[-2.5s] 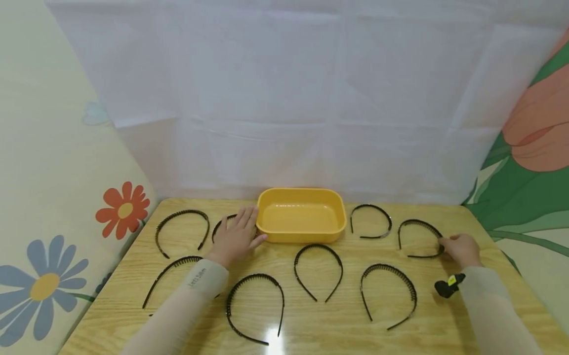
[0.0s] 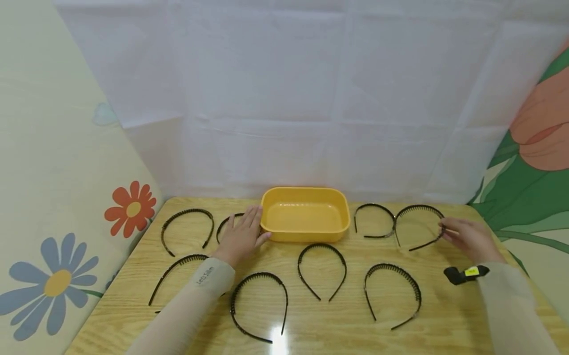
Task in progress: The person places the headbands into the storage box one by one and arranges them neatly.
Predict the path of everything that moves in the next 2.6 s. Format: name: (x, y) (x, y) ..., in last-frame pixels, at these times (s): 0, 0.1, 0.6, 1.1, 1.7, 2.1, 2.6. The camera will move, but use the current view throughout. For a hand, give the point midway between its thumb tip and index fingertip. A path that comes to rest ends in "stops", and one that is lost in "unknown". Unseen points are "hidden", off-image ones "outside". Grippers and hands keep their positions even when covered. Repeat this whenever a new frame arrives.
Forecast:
black toothed headband: (420, 226) (417, 224) (402, 216) (386, 208) (358, 204) (338, 200) (320, 198)
right hand: (419, 218) (416, 216) (403, 210) (388, 206) (360, 205) (341, 200) (321, 197)

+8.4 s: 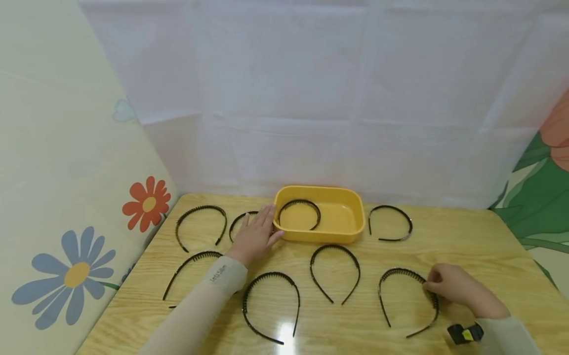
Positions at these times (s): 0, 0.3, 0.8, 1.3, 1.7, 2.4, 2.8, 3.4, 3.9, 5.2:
black toothed headband: (409, 300) (409, 299) (408, 297) (404, 288) (401, 284) (399, 268) (389, 256) (375, 224) (363, 206) (335, 204)
right hand: (404, 282) (406, 281) (403, 274) (398, 265) (395, 259) (395, 243) (387, 231) (375, 210) (367, 200) (339, 193)

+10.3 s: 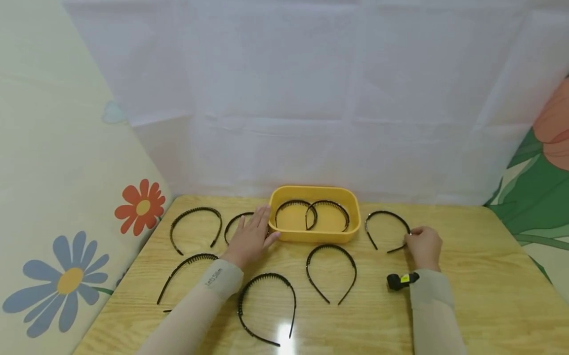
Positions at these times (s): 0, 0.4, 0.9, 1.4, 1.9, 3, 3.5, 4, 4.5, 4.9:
thin black toothed headband: (388, 230) (386, 234) (385, 245) (386, 246) (390, 229) (385, 196) (367, 190) (343, 195) (325, 199) (314, 200)
right hand: (388, 233) (389, 233) (387, 234) (385, 232) (390, 216) (386, 199) (369, 200) (345, 207) (325, 208) (313, 205)

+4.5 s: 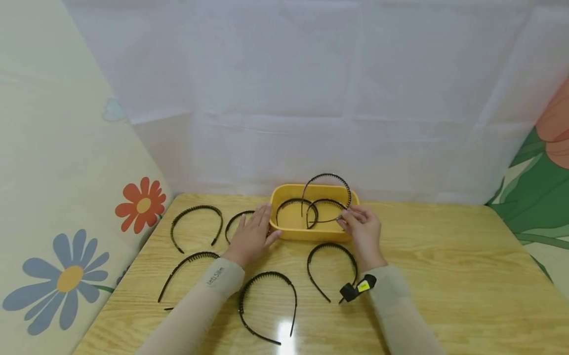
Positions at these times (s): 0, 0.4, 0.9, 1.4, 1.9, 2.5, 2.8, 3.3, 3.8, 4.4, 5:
thin black toothed headband: (326, 197) (315, 198) (304, 203) (302, 208) (297, 211) stops
right hand: (326, 207) (314, 204) (302, 204) (301, 207) (297, 212) (299, 209) (299, 210) (310, 223) (319, 239) (329, 251) (331, 256)

